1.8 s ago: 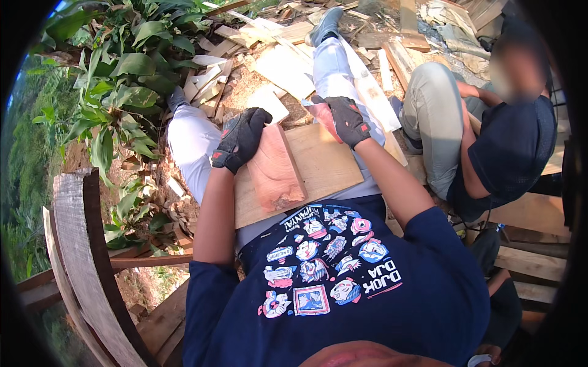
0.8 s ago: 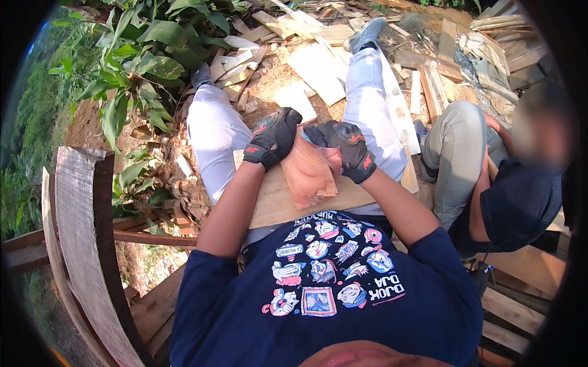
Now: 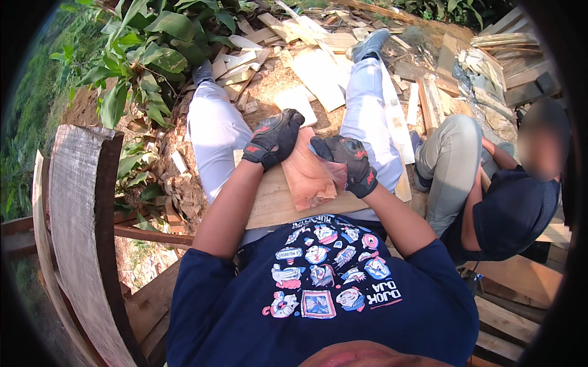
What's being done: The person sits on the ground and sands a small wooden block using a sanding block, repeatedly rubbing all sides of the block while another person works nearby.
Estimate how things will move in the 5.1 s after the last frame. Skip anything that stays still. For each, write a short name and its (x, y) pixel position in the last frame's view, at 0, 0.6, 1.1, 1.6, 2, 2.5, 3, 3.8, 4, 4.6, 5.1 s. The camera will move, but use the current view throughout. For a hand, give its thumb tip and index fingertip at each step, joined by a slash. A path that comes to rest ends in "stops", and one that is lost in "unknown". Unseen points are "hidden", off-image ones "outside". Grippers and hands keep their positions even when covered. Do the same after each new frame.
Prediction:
small reddish wooden block: (308, 172) (305, 172) (304, 172) (308, 166) (308, 166) (312, 166) (323, 157) (335, 167) (337, 167) (319, 165) (321, 164)
red folded sandpaper: (329, 165) (336, 193) (308, 135) (341, 162) (342, 165) (339, 159) (333, 143) (348, 151) (352, 145) (338, 165) (337, 166)
left hand: (295, 118)/(295, 122) (294, 118)/(293, 123) (292, 120)/(292, 121) (289, 122)/(292, 122) (295, 119)/(300, 115) (296, 115)/(313, 117) (307, 117)/(316, 118) (333, 119)/(337, 126) (328, 120)/(335, 120) (335, 119)/(337, 128) (333, 108)/(341, 122)
right hand: (322, 159)/(311, 144) (330, 183)/(321, 167) (306, 125)/(300, 114) (333, 147)/(327, 135) (328, 155)/(327, 141) (334, 152)/(331, 137) (334, 141)/(339, 139) (357, 153)/(352, 133) (349, 145)/(351, 123) (342, 173)/(339, 159) (334, 203)/(335, 168)

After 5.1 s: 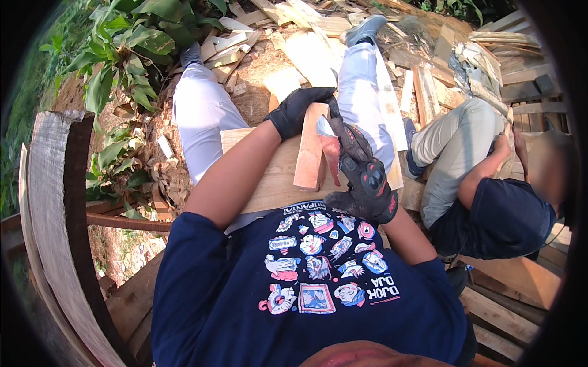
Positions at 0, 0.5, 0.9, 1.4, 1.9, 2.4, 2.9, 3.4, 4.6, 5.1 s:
small reddish wooden block: (311, 148) (308, 146) (308, 148) (307, 152) (307, 150) (308, 155) (310, 150) (309, 156) (311, 136) (306, 137)
red folded sandpaper: (330, 149) (307, 150) (312, 138) (307, 153) (306, 155) (314, 132) (294, 179) (318, 128) (300, 151) (305, 136)
left hand: (326, 89)/(334, 104) (326, 89)/(333, 106) (329, 89)/(334, 105) (334, 98)/(335, 113) (332, 101)/(336, 115) (328, 110)/(339, 106) (337, 117)/(346, 113) (330, 110)/(340, 108) (316, 172)/(299, 164) (316, 173)/(303, 160)
right hand: (326, 188)/(327, 151) (331, 175)/(304, 160) (336, 157)/(313, 144) (336, 169)/(305, 157) (333, 159)/(304, 154) (337, 147)/(314, 133) (320, 189)/(295, 178) (340, 145)/(325, 128) (328, 170)/(304, 150) (331, 155)/(307, 136)

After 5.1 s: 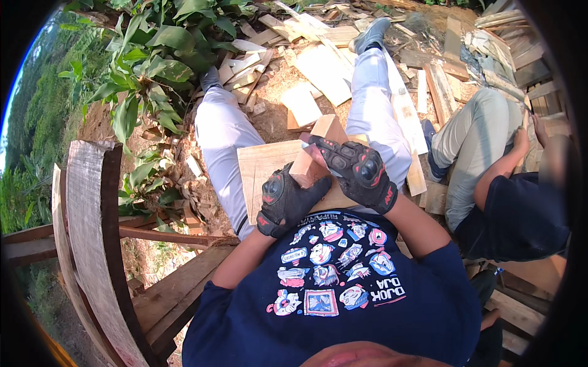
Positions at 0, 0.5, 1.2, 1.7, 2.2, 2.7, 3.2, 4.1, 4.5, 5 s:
red folded sandpaper: (313, 150) (323, 133) (318, 133) (298, 174) (316, 137) (329, 122) (306, 153) (324, 131) (327, 124) (302, 171)
right hand: (341, 165)/(313, 149) (344, 157)/(315, 142) (336, 158)/(310, 139) (328, 189)/(301, 177) (334, 150)/(308, 134) (342, 142)/(321, 122) (335, 162)/(303, 153) (339, 148)/(315, 129) (342, 137)/(314, 112) (335, 177)/(298, 169)

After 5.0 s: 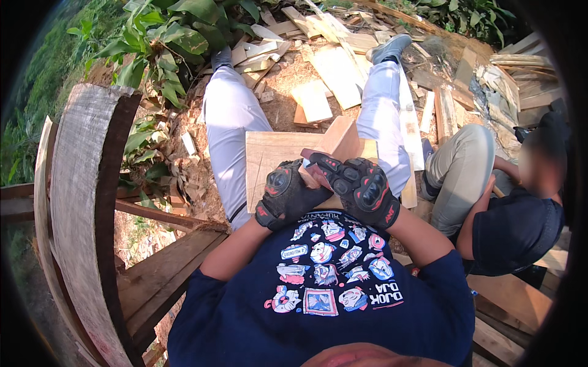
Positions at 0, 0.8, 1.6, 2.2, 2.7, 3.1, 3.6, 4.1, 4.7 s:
small reddish wooden block: (333, 149) (325, 150) (332, 147) (324, 156) (323, 154) (318, 154) (325, 148) (314, 147) (305, 142)
red folded sandpaper: (314, 166) (324, 146) (314, 160) (339, 124) (336, 132) (331, 128) (365, 99) (348, 119) (341, 126)
left hand: (331, 190)/(322, 173) (334, 182)/(327, 173) (331, 185)/(324, 169) (334, 180)/(323, 168) (334, 175)/(323, 170) (326, 167)/(320, 162) (324, 168)/(316, 167) (306, 166)/(302, 151) (304, 174)/(276, 149)
right hand: (344, 178)/(313, 163) (340, 164)/(316, 141) (341, 172)/(313, 151) (352, 151)/(330, 125) (360, 158)/(342, 133) (354, 156)/(341, 141) (369, 126)/(360, 95) (349, 131)/(348, 120) (344, 139)/(342, 130)

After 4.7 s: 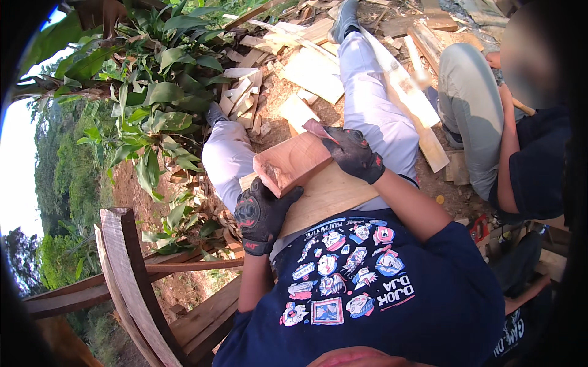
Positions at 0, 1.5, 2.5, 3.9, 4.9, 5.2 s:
small reddish wooden block: (291, 162) (299, 173) (297, 161) (298, 163) (297, 164) (303, 165)
red folded sandpaper: (318, 130) (298, 166) (276, 183) (306, 123) (288, 134) (301, 130)
right hand: (326, 141)/(322, 132) (332, 168)/(295, 161) (317, 174)/(273, 179) (339, 133)/(306, 127) (321, 147)/(278, 143) (332, 142)/(294, 140)

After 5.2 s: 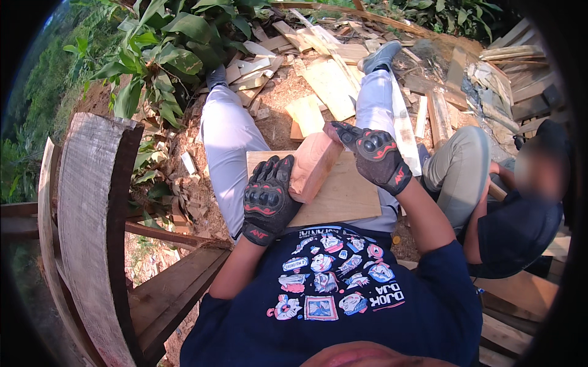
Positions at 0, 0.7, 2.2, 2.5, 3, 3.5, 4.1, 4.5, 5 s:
small reddish wooden block: (314, 165) (316, 162) (310, 166) (310, 163) (309, 162) (288, 152) (307, 155) (315, 168) (321, 164)
red folded sandpaper: (333, 133) (301, 178) (313, 144) (355, 107) (370, 105) (344, 135) (337, 142) (340, 142) (359, 136)
left hand: (303, 193)/(290, 162) (300, 189)/(288, 160) (298, 192)/(286, 161) (296, 190)/(287, 157) (295, 186)/(285, 160) (285, 174)/(264, 161) (307, 184)/(277, 149) (320, 191)/(290, 150) (323, 188)/(304, 147)
right hand: (354, 156)/(324, 138) (335, 199)/(301, 180) (337, 167)/(313, 145) (369, 134)/(351, 105) (379, 135)/(372, 100) (345, 150)/(344, 146) (336, 156)/(336, 141) (340, 152)/(339, 140) (364, 145)/(356, 148)

